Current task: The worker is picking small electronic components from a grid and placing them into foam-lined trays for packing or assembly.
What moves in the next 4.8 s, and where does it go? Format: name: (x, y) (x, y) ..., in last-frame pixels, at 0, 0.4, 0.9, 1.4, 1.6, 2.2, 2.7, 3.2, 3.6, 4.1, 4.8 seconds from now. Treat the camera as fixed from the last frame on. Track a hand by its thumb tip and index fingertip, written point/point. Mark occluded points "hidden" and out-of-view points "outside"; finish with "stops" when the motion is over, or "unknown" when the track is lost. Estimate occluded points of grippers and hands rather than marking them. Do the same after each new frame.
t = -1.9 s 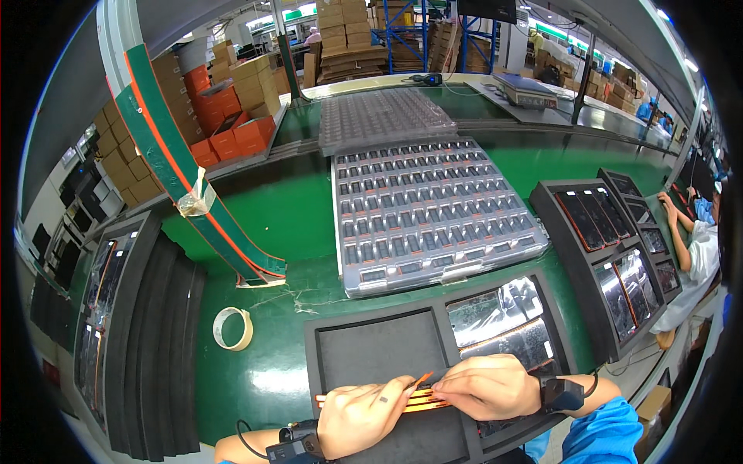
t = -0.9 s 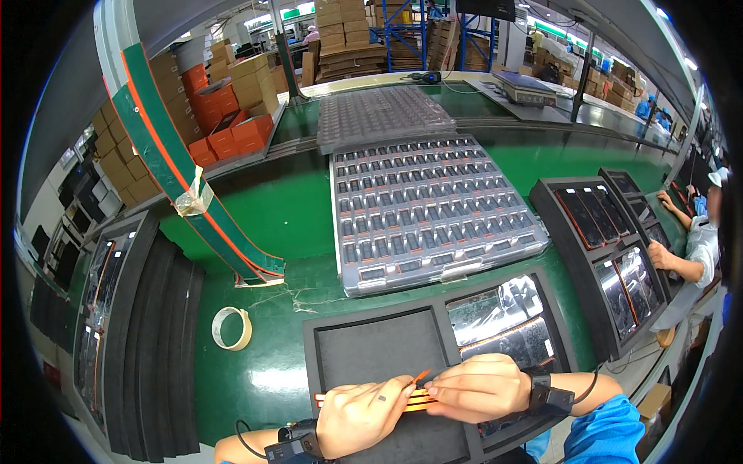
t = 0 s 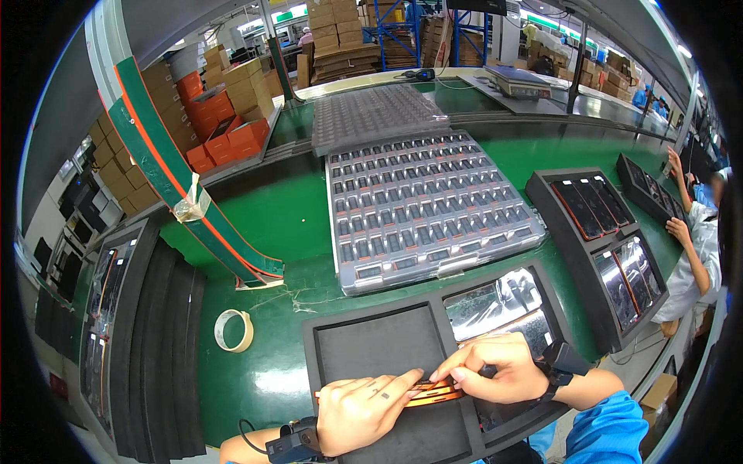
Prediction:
orange-edged smartphone: (401, 405) (398, 401) (394, 403) (393, 400) (397, 404) (403, 402) (404, 399) (398, 404) (406, 401) (420, 390) (419, 345)
orange-edged smartphone: (401, 397) (398, 395) (395, 396) (394, 393) (398, 396) (402, 394) (403, 392) (398, 396) (405, 390) (419, 396) (424, 351)
orange-edged smartphone: (401, 390) (399, 390) (397, 390) (397, 387) (398, 389) (401, 386) (402, 385) (398, 387) (396, 378) (399, 390) (392, 348)
left hand: (414, 391)/(415, 372) (408, 383)/(410, 373) (408, 382)/(407, 375) (407, 382)/(407, 375) (409, 382)/(408, 374) (415, 388)/(410, 378) (413, 386)/(409, 378) (412, 390)/(412, 378) (415, 409)/(408, 365) (385, 403)/(388, 345) (372, 369)/(359, 318)
right hand: (449, 380)/(468, 384) (441, 396)/(443, 376) (433, 398)/(434, 391) (441, 399)/(444, 392) (440, 395)/(444, 391) (452, 393)/(466, 385) (448, 397)/(446, 382) (451, 413)/(452, 399) (425, 409)/(417, 356) (416, 381)/(411, 354) (515, 255)/(507, 253)

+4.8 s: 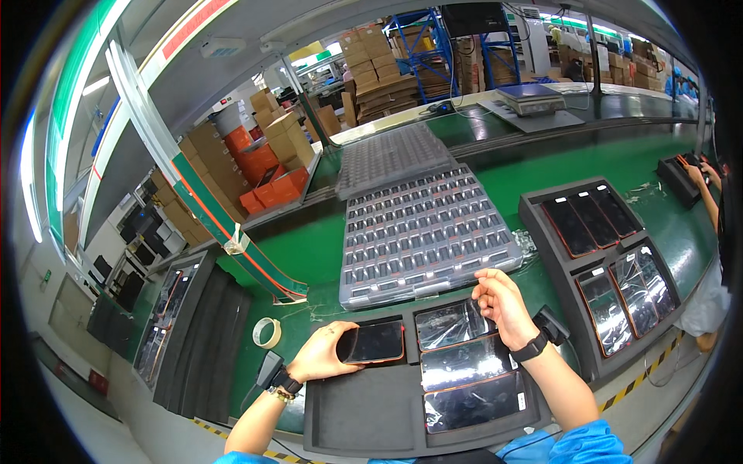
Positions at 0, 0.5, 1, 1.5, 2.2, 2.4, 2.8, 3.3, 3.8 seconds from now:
orange-edged smartphone: (370, 342) (360, 376) (360, 382) (361, 419) (371, 420) stops
orange-edged smartphone: (370, 346) (373, 374) (377, 375) (393, 375) stops
orange-edged smartphone: (474, 404) (474, 404) (474, 404) (474, 404) (476, 400) (475, 395) (479, 384) (469, 371) (468, 364)
left hand: (362, 368)/(356, 327) (357, 405)/(345, 360) (355, 413)/(344, 362) (371, 443)/(371, 403) (467, 427)/(488, 388) (458, 410)/(488, 383) (459, 400)/(492, 371) (445, 406)/(456, 349) (430, 392)/(437, 355)
right hand: (484, 277)/(478, 275) (483, 282)/(477, 284) (480, 285)/(474, 288) (499, 272)/(492, 272) (495, 270)/(495, 265) (494, 275)/(494, 271) (494, 276)/(494, 272) (490, 278)/(491, 273) (488, 278)/(486, 274)

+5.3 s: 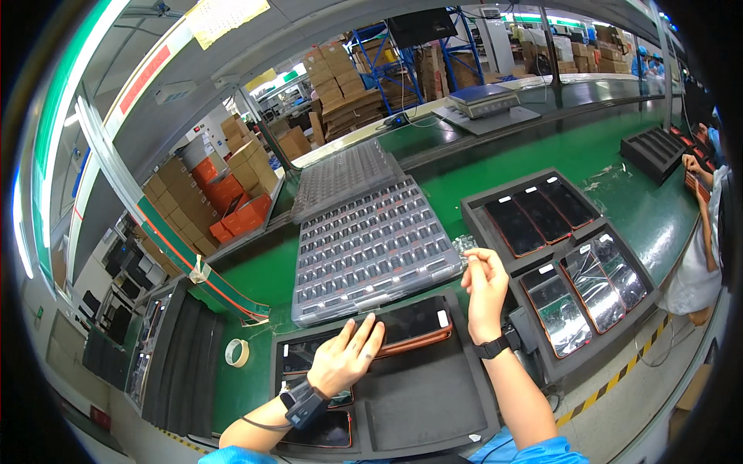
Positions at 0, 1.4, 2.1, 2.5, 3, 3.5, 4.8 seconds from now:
orange-edged smartphone: (401, 324) (404, 326) (401, 348) (415, 346) (412, 356) (410, 352) (397, 340)
orange-edged smartphone: (402, 332) (405, 334) (395, 354) (403, 351) (398, 361) (396, 358) (382, 346)
orange-edged smartphone: (403, 340) (406, 340) (399, 361) (411, 358) (410, 367) (408, 365) (391, 352)
small SIM card trays: hidden hidden hidden hidden hidden (412, 210) (368, 344)
left hand: (367, 345)/(379, 326) (391, 353)/(387, 328) (405, 375)/(402, 336) (405, 374)/(406, 336) (409, 376)/(414, 343) (409, 375)/(412, 344) (401, 358)/(400, 329)
right hand: (472, 257)/(465, 255) (457, 263)/(451, 262) (411, 325)/(416, 324) (401, 205)/(411, 203) (420, 200)/(428, 194) (407, 212)/(417, 200) (375, 347)/(373, 340)

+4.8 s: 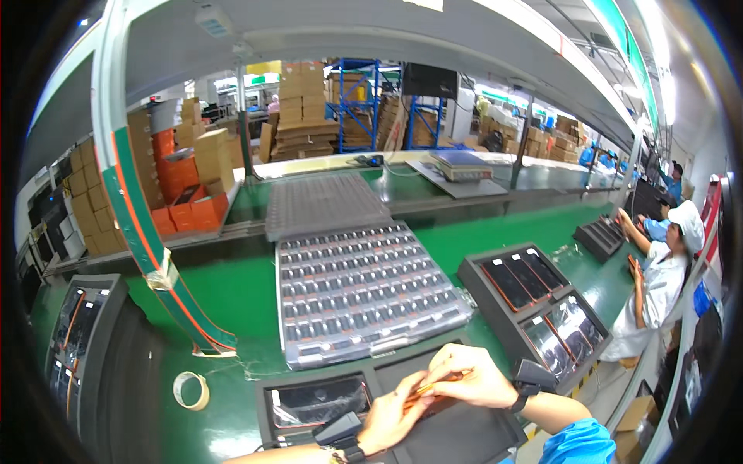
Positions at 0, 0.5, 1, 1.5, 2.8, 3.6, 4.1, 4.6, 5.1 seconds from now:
orange-edged smartphone: (430, 383) (443, 380) (444, 385) (443, 395) stops
orange-edged smartphone: (432, 389) (444, 386) (446, 390) (445, 401) (442, 399) stops
orange-edged smartphone: (434, 394) (446, 392) (448, 396) (447, 407) stops
small SIM card trays: (420, 389) (427, 387) (427, 393) (405, 387) (402, 380) (413, 389) (400, 382) (406, 383) (410, 385)
left hand: (430, 400)/(422, 373) (422, 399)/(423, 385) (426, 403)/(426, 391) (400, 391)/(404, 388) (397, 385)/(405, 387) (416, 392)/(415, 389) (402, 387)/(409, 387) (407, 388)/(413, 393) (410, 391)/(416, 384)
right hand: (430, 390)/(426, 384) (430, 398)/(430, 383) (440, 393)/(441, 384) (430, 390)/(435, 381) (427, 408)/(422, 404) (423, 383)/(426, 375) (422, 400)/(420, 393) (428, 407)/(420, 400) (428, 410)/(419, 404)

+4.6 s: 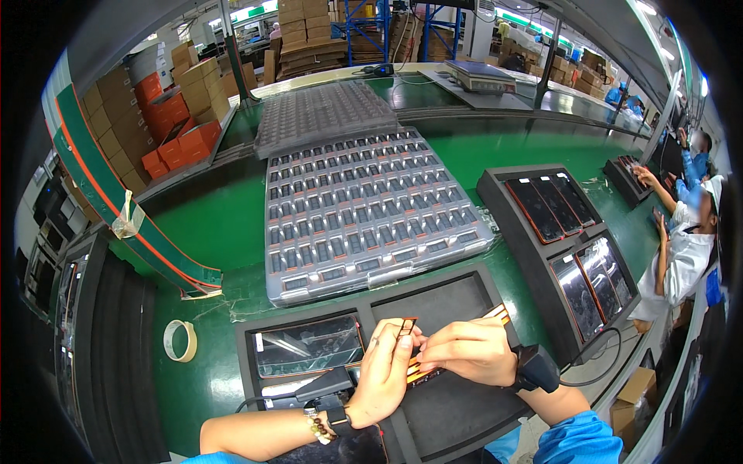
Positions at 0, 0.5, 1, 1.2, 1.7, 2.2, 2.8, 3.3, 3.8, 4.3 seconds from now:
small SIM card trays: (406, 328) (411, 330) (411, 331) (409, 330) (419, 336) (433, 380) (449, 427) (451, 430) (460, 330) (419, 362)
left hand: (406, 336)/(414, 340) (411, 339)/(419, 329) (407, 337)/(420, 334) (407, 336)/(418, 335) (415, 345)/(418, 336) (421, 350)/(426, 339) (422, 348)/(431, 337) (421, 346)/(432, 337) (416, 344)/(425, 337) (412, 345)/(428, 336)
right hand: (430, 363)/(420, 355) (430, 366)/(419, 359) (425, 370)/(420, 361) (424, 379)/(427, 363) (422, 336)/(430, 319) (438, 347)/(453, 348) (463, 416)/(453, 410) (458, 434)/(462, 425) (452, 337)/(474, 330) (425, 372)/(429, 361)

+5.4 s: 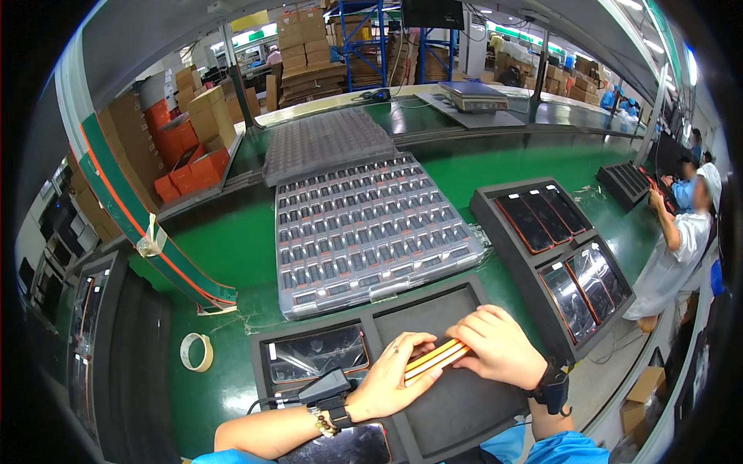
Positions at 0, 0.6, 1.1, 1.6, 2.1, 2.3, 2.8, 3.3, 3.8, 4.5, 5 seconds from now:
black foam tray: (381, 378) (381, 378) (381, 378) (381, 378) (381, 378) (381, 378) (381, 378) (381, 378) (378, 374) (575, 259) (553, 250)
orange-edged smartphone: (432, 354) (440, 341) (425, 309) (446, 355) (451, 345) (452, 345) (462, 398) (458, 404) (463, 416) (578, 320) hidden
orange-edged smartphone: (434, 361) (441, 347) (428, 315) (448, 359) (454, 350) (454, 351) (448, 356) (448, 356) (456, 375) (607, 289) hidden
orange-edged smartphone: (438, 368) (442, 353) (432, 320) (432, 315) (432, 315) (432, 315) (432, 315) (432, 315) (447, 333) (626, 261) hidden
left hand: (437, 367)/(427, 336) (430, 364)/(442, 304) (418, 340)/(402, 290) (435, 390)/(425, 336) (440, 378)/(423, 328) (440, 377)/(420, 329) (457, 418)/(442, 379) (268, 435)/(246, 411) (230, 455)/(232, 427) (486, 186)/(483, 186) (476, 183)/(467, 174)
right hand: (460, 360)/(451, 336) (453, 358)/(451, 344) (486, 312)/(485, 310) (484, 319)/(483, 319) (483, 322)/(481, 320) (483, 322)/(482, 320) (485, 320)/(483, 320) (507, 377)/(509, 338) (501, 386)/(484, 368) (620, 341)/(622, 325) (601, 320)/(590, 333)

